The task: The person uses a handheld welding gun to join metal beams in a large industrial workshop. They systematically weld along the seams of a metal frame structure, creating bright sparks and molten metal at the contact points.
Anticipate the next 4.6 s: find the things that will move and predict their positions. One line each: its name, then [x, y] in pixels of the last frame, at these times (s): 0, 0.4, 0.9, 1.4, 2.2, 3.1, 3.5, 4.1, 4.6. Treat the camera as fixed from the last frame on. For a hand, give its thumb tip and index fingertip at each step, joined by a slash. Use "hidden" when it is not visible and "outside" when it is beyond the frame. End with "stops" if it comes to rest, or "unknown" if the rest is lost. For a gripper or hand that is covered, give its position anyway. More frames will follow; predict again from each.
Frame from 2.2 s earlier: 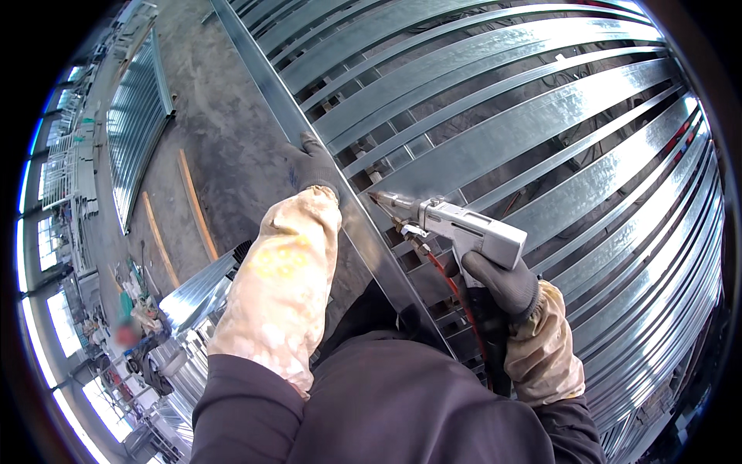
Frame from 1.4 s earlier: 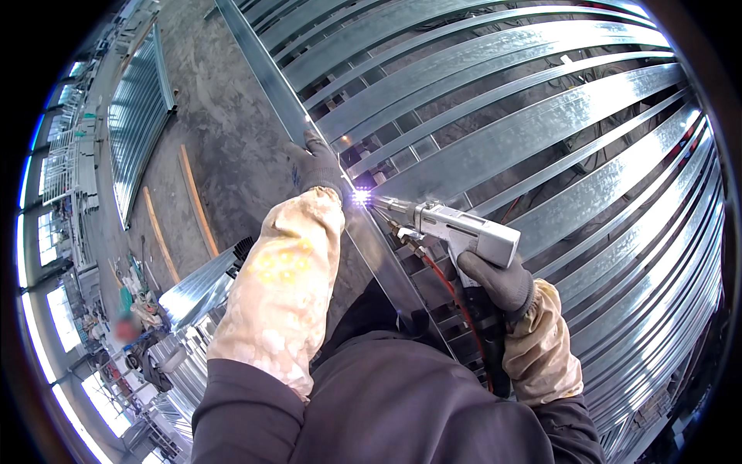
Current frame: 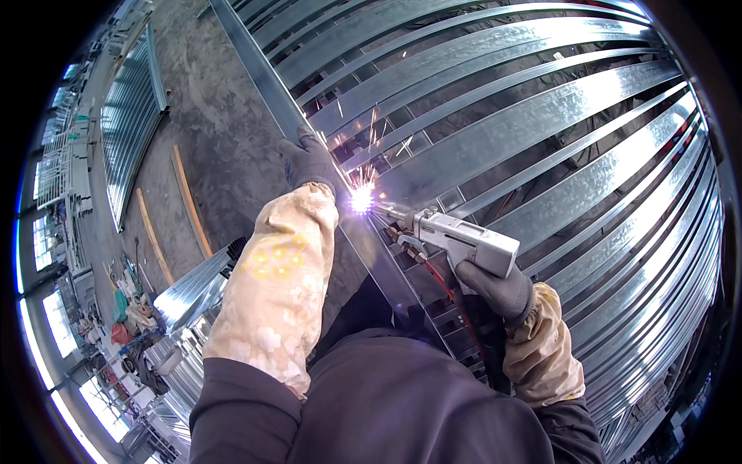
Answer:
silver handheld welding gun with hose: [461, 240] [461, 244] [465, 247] [467, 253] [470, 262] [474, 272] [479, 277] [443, 192] [438, 190]
right hand: [459, 271]/[452, 266] [461, 272]/[452, 263] [463, 280]/[454, 258] [466, 285]/[458, 268] [469, 294]/[460, 275] [470, 307]/[464, 283] [480, 312]/[474, 279] [443, 217]/[430, 194] [439, 217]/[430, 193]

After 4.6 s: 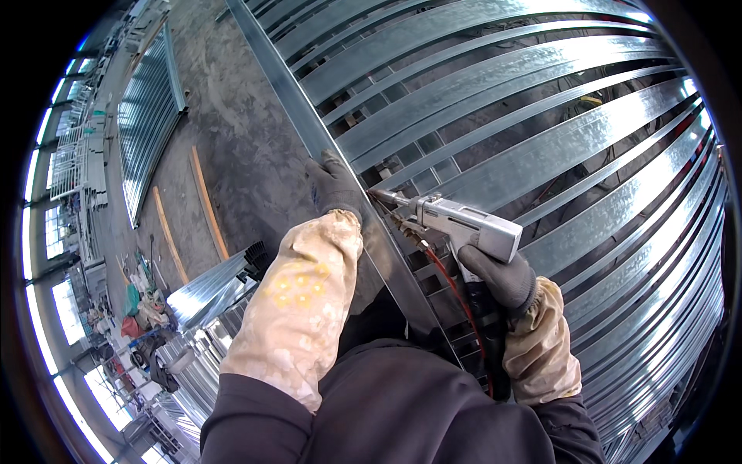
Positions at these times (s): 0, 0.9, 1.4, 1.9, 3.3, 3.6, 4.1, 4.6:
silver handheld welding gun with hose: [464, 224] [469, 230] [469, 234] [475, 240] [444, 145] [441, 148] [444, 152] [444, 155]
left hand: [326, 150]/[320, 162] [328, 149]/[323, 158] [326, 147]/[322, 161] [326, 146]/[322, 161] [522, 311]/[510, 327] [524, 299]/[514, 318] [523, 304]/[514, 321] [524, 307]/[514, 324]
right hand: [464, 251]/[455, 225] [464, 260]/[458, 234] [467, 266]/[459, 254] [473, 270]/[464, 256] [440, 155]/[431, 158] [442, 155]/[432, 167] [443, 155]/[434, 169] [443, 163]/[437, 169]

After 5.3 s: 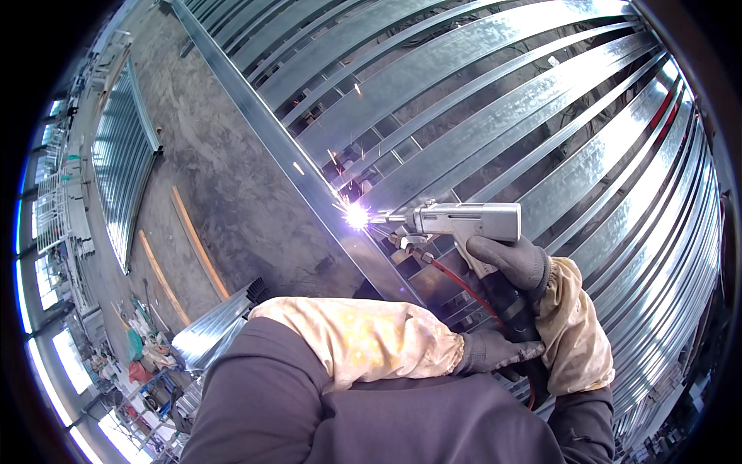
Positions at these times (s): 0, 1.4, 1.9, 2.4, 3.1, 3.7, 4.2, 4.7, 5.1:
silver handheld welding gun with hose: [464, 223] [468, 235] [468, 237] [469, 241] [472, 245] [488, 240] [446, 198] stops
left hand: [545, 344]/[538, 355] [540, 355]/[530, 365] [538, 361]/[527, 364] [539, 363]/[530, 368] [539, 364]/[530, 372] [537, 376]/[523, 381] [516, 350]/[501, 361] [521, 342]/[513, 351] [525, 337]/[513, 348]
right hand: [470, 242]/[457, 230] [474, 262]/[459, 237] [475, 264]/[461, 240] [476, 267]/[462, 246] [479, 274]/[467, 255] [493, 275]/[478, 250] [444, 217]/[435, 210] [441, 211]/[432, 217] [442, 217]/[429, 210]

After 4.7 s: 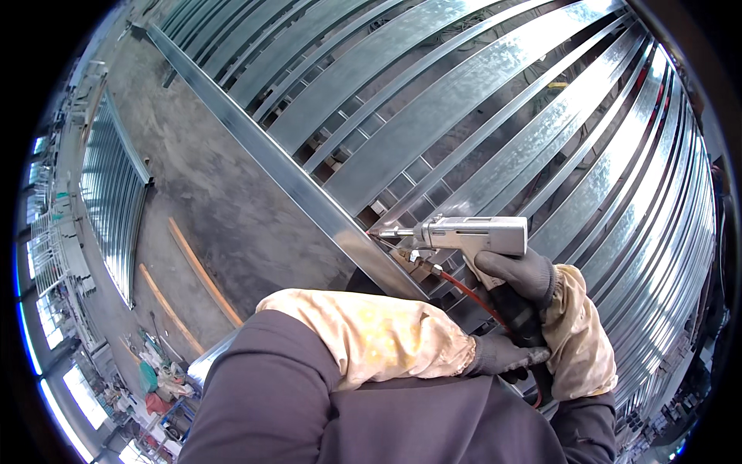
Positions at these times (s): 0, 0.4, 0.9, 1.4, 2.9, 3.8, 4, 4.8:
silver handheld welding gun with hose: [471, 237] [472, 237] [473, 240] [478, 245] [432, 186] [432, 190] [434, 192] [439, 200]
left hand: [547, 354]/[539, 359] [550, 349]/[538, 356] [547, 355]/[532, 367] [549, 360]/[532, 370] [520, 319]/[515, 318] [526, 321]/[522, 316] [527, 323]/[521, 320] [530, 325]/[521, 334]
right hand: [480, 257]/[467, 258] [480, 262]/[464, 251] [481, 267]/[468, 255] [485, 272]/[470, 255] [433, 205]/[422, 194] [435, 210]/[424, 194] [436, 213]/[423, 197] [442, 224]/[430, 203]

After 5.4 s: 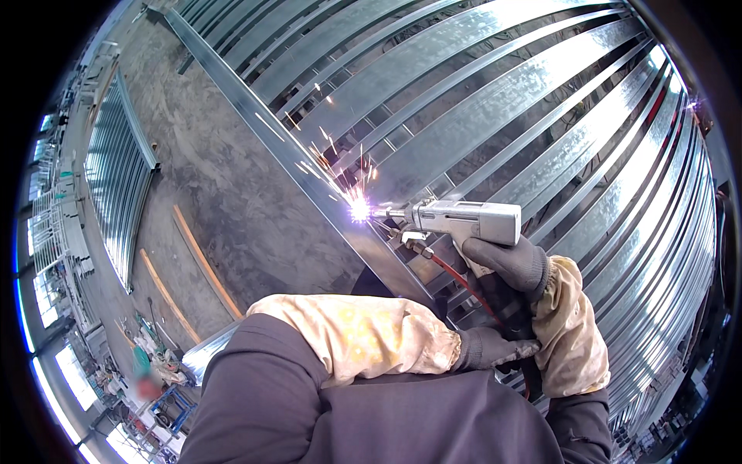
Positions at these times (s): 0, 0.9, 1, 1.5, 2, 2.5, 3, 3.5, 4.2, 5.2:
silver handheld welding gun with hose: [461, 220] [466, 228] [466, 229] [467, 233] [470, 238] [482, 236] [469, 231] [467, 231] [470, 234] [486, 229]
left hand: [535, 347]/[530, 343] [534, 352]/[529, 353] [534, 352]/[529, 353] [530, 359]/[530, 354] [539, 360]/[532, 355] [542, 362]/[534, 365] [531, 356]/[527, 353] [523, 358]/[527, 351] [528, 359]/[529, 354] [538, 366]/[528, 364]
right hand: [467, 248]/[453, 224] [470, 258]/[457, 236] [471, 259]/[457, 238] [473, 264]/[460, 243] [476, 267]/[462, 249] [485, 270]/[473, 252] [476, 262]/[460, 240] [472, 258]/[459, 233] [475, 265]/[460, 246] [498, 264]/[481, 243]

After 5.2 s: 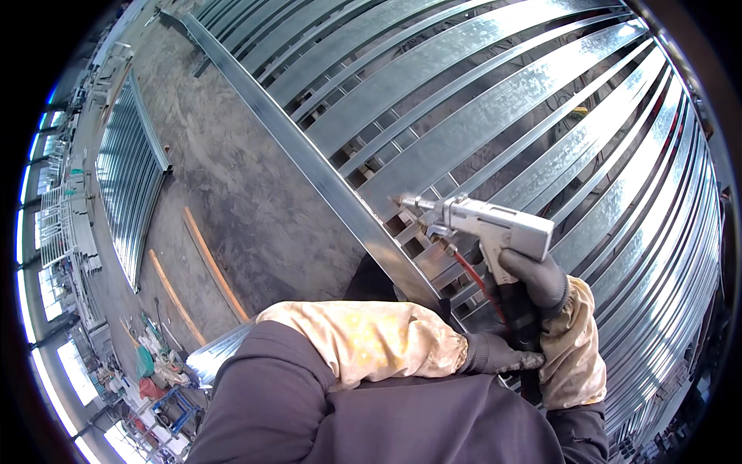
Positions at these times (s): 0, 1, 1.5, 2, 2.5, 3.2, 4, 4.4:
silver handheld welding gun with hose: [490, 225] [448, 144] [436, 157] [437, 159] [431, 165] [419, 167] [438, 174] [439, 176]
left hand: [544, 361]/[534, 361] [542, 298]/[534, 315] [448, 315]/[461, 293] [260, 143]/[262, 140] [275, 122]/[264, 132] [270, 130]/[261, 137] [275, 118]/[266, 129] [275, 119]/[264, 131]
right hand: [502, 256]/[485, 237] [466, 149]/[449, 171] [454, 163]/[433, 181] [454, 167]/[434, 186] [450, 172]/[431, 196] [441, 171]/[423, 194] [453, 190]/[436, 197] [454, 192]/[437, 200]

